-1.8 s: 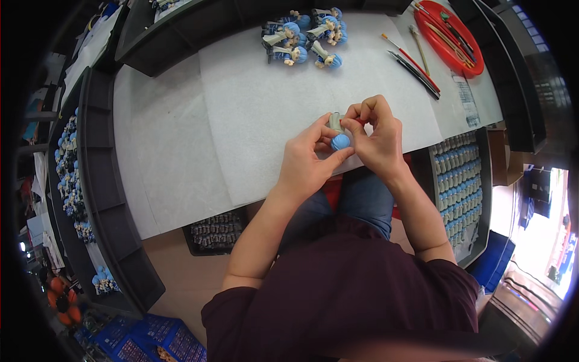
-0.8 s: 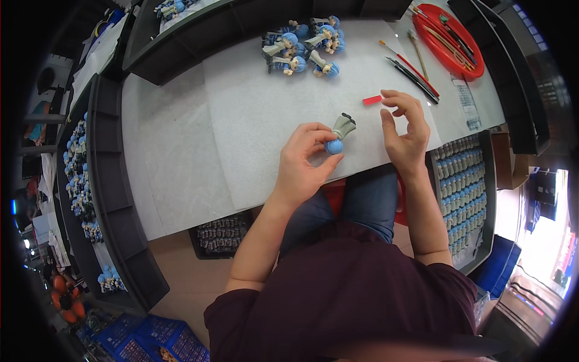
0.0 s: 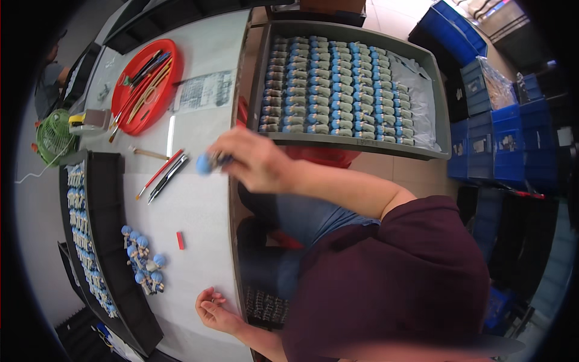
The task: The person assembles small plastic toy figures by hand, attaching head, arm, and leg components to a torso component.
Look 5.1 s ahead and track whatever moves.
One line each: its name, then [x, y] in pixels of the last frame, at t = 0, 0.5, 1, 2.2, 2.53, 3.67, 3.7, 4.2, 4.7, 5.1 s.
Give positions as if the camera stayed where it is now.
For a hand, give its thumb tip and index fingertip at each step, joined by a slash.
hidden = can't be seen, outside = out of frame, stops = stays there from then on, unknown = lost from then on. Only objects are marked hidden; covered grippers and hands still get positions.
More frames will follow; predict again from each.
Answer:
blue-haired toy figure: [213, 162] [408, 75] [399, 82] hidden hidden hidden hidden hidden hidden hidden
blue-haired toy figure: [143, 285] [143, 285] [143, 285] [143, 285] [142, 271] [199, 290] stops
left hand: [201, 303]/[206, 291] [199, 298]/[200, 292] [199, 298]/[200, 292] [176, 287]/[170, 286] [142, 271]/[130, 268] [189, 302]/[183, 290] stops
right hand: [232, 167]/[219, 152] [409, 80]/[409, 70] [402, 88]/[398, 77] [223, 221]/[210, 222] [206, 273]/[193, 275] [204, 287]/[198, 285] stops

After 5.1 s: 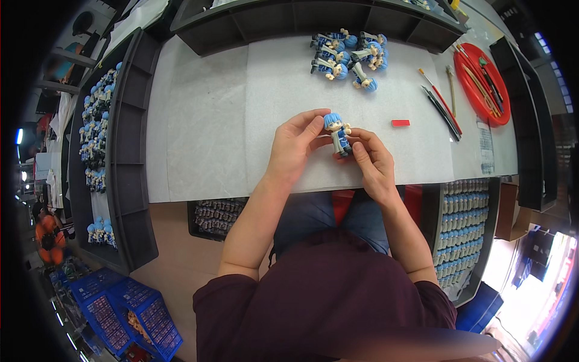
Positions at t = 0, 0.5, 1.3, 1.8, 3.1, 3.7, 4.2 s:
blue-haired toy figure: [337, 134] [336, 134] [335, 139] [338, 133] [340, 132] [342, 130] [349, 139]
left hand: [319, 117]/[329, 111] [318, 118]/[329, 111] [321, 119]/[330, 112] [320, 125]/[328, 109] [323, 126]/[327, 109] [328, 135]/[327, 108] [323, 148]/[333, 124]
right hand: [355, 143]/[346, 132] [355, 143]/[345, 131] [350, 150]/[349, 131] [351, 146]/[355, 125] [354, 144]/[357, 123] [356, 149]/[369, 122] [354, 151]/[359, 133]

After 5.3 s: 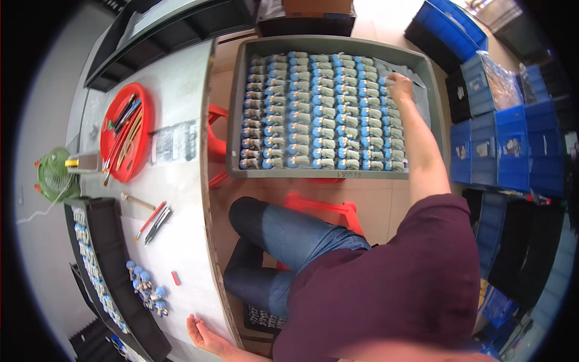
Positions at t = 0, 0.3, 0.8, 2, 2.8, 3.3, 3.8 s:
blue-haired toy figure: [157, 295] [157, 295] [157, 295] [157, 295] [177, 317] [198, 306] [196, 313]
bunch of blue-haired toy figures: [145, 288] [145, 288] [145, 288] [154, 283] [164, 303] stops
left hand: [197, 324]/[188, 317] [203, 311]/[195, 306] [200, 314]/[191, 309] [152, 284]/[144, 280] [195, 331]/[183, 332] [205, 310]/[188, 316] [201, 325]/[193, 325]
right hand: [392, 86]/[389, 76] [403, 76]/[400, 63] [198, 241]/[185, 247] [139, 275]/[138, 261] [180, 322]/[167, 319] [194, 313]/[187, 306] [198, 314]/[185, 308]

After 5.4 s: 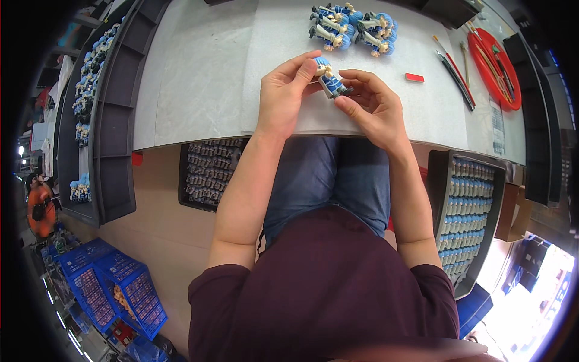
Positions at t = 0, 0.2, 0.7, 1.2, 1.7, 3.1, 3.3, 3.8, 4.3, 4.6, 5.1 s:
blue-haired toy figure: [330, 79] [331, 79] [332, 78] [329, 78] [333, 77] [343, 81] [336, 82] [347, 81] stops
pair of thin black tools: [457, 81] [457, 81] [457, 81] [457, 81] [457, 81] [457, 81] [457, 81] [448, 68] [388, 91] [393, 106] [393, 109]
left hand: [311, 59]/[320, 54] [311, 60]/[321, 56] [314, 71]/[322, 55] [314, 75]/[319, 53] [317, 78]/[320, 57] [341, 101]/[334, 79] [338, 102]/[332, 81] [344, 99]/[336, 82] [343, 103]/[337, 83] stops
right hand: [339, 99]/[342, 75] [338, 100]/[344, 72] [349, 93]/[356, 63] [349, 93]/[356, 64] [354, 87]/[361, 61] [456, 98]/[430, 100] [476, 95]/[459, 95] [450, 71]/[452, 62] [388, 90]/[388, 78] [370, 96]/[373, 82] [364, 100]/[370, 85]

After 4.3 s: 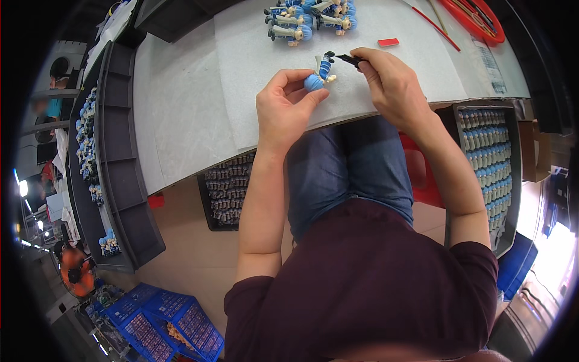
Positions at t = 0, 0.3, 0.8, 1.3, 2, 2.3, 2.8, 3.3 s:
pair of thin black tools: [362, 65] [372, 78] [373, 80] [374, 80] [377, 84] [378, 83] [381, 78] [442, 32]
right hand: [362, 65]/[358, 53] [347, 77]/[345, 62] [343, 82]/[343, 66] [342, 82]/[341, 68] [344, 82]/[343, 68] [343, 82]/[341, 68] [351, 73]/[347, 58] [382, 39]/[371, 20]

